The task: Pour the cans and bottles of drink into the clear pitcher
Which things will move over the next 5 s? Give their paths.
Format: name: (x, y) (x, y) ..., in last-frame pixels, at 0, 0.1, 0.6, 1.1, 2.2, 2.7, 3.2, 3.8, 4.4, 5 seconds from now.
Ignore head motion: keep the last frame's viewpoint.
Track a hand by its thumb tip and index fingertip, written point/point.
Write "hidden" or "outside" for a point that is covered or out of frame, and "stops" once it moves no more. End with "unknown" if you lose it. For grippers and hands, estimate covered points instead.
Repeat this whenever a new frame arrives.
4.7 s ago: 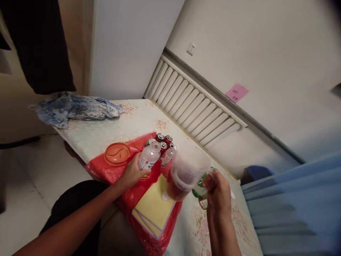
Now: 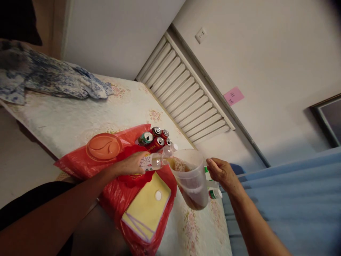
clear plastic pitcher: (191, 179) (190, 179) (184, 176) (165, 160) (153, 155) stops
clear bottle with white and yellow label: (151, 162) (151, 162) (152, 158) (144, 140) (133, 130) (122, 150) (157, 194) (168, 203) stops
white bottle cap: (158, 196) (158, 196) (158, 196) (158, 196) (159, 196) (163, 199) (181, 208) (206, 218) (206, 217) (204, 216)
left hand: (143, 171)/(151, 160) (143, 171)/(151, 159) (144, 169)/(149, 156) (143, 152)/(142, 137) (137, 143)/(129, 132) (130, 164)/(118, 153) (155, 209)/(153, 186) (165, 216)/(166, 193) stops
right hand: (206, 158)/(212, 171) (206, 158)/(212, 172) (210, 166)/(213, 181) (196, 160)/(193, 171) (160, 197)/(167, 188) (158, 199)/(161, 193) (172, 205)/(173, 195) (192, 210)/(192, 198) (192, 208)/(191, 196) (190, 205)/(185, 196)

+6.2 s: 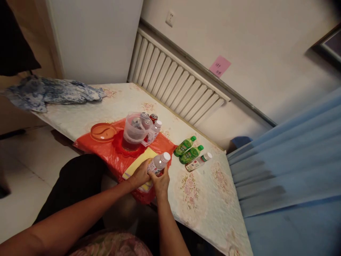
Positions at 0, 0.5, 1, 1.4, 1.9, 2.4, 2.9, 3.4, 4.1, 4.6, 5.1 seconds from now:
clear bottle with white and yellow label: (158, 164) (169, 167) (202, 178) (209, 181) (209, 173) (206, 169) stops
white bottle cap: (167, 156) (183, 160) (217, 176) (224, 179) (220, 168) (215, 164) stops
left hand: (152, 172)/(154, 160) (150, 175)/(153, 162) (150, 165)/(152, 166) stops
right hand: (150, 172)/(160, 162) (163, 169)/(168, 167) (195, 180)/(199, 182) (203, 182)/(207, 185) (203, 174)/(207, 175) (199, 174)/(203, 172) (195, 173)/(200, 174) stops

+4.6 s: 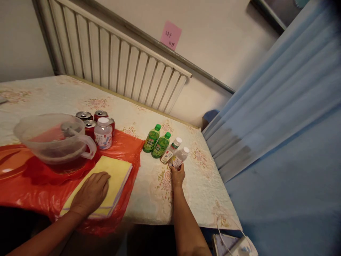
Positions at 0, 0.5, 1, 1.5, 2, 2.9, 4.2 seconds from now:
clear bottle with pink fruit label: (103, 134) (103, 134) (103, 134) (103, 134) (103, 134) (103, 134) (116, 138)
white bottle cap: (103, 121) (103, 121) (103, 121) (103, 121) (103, 121) (103, 121) (120, 131)
left hand: (108, 182)/(111, 177) (108, 182)/(111, 177) (108, 182)/(111, 177) (107, 182)/(111, 179) (106, 184)/(111, 182) (109, 177)/(112, 179) (110, 174)/(115, 167)
right hand: (173, 166)/(178, 161) (173, 166)/(178, 161) (172, 166)/(178, 161) (174, 170)/(180, 167) (156, 185)/(159, 180) (148, 167)/(152, 164) (113, 132)/(115, 127)

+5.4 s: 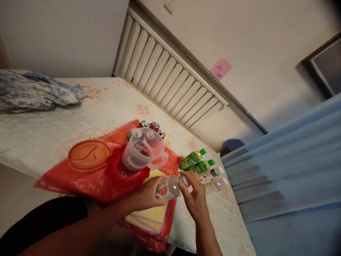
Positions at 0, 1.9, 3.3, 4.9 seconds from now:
clear plastic pitcher: (142, 151) (142, 151) (187, 147) (189, 166)
clear bottle with pink fruit label: (168, 188) (168, 192) (155, 161) (150, 158)
white bottle cap: (185, 182) hidden (158, 187) (158, 187)
left hand: (161, 201)/(166, 183) (157, 209)/(166, 181) (148, 178)/(154, 157) (143, 170)/(148, 155)

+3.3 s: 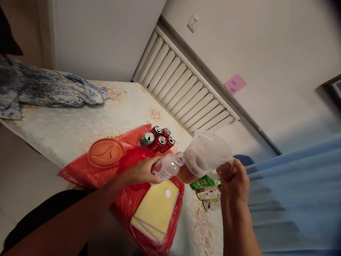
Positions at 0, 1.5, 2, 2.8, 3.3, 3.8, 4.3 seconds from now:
clear plastic pitcher: (202, 158) (203, 177) stops
left hand: (159, 182)/(166, 163) (154, 173)/(160, 159) (155, 173)/(160, 158) (154, 174)/(159, 162) stops
right hand: (234, 159)/(235, 174) (224, 157)/(230, 169) unknown

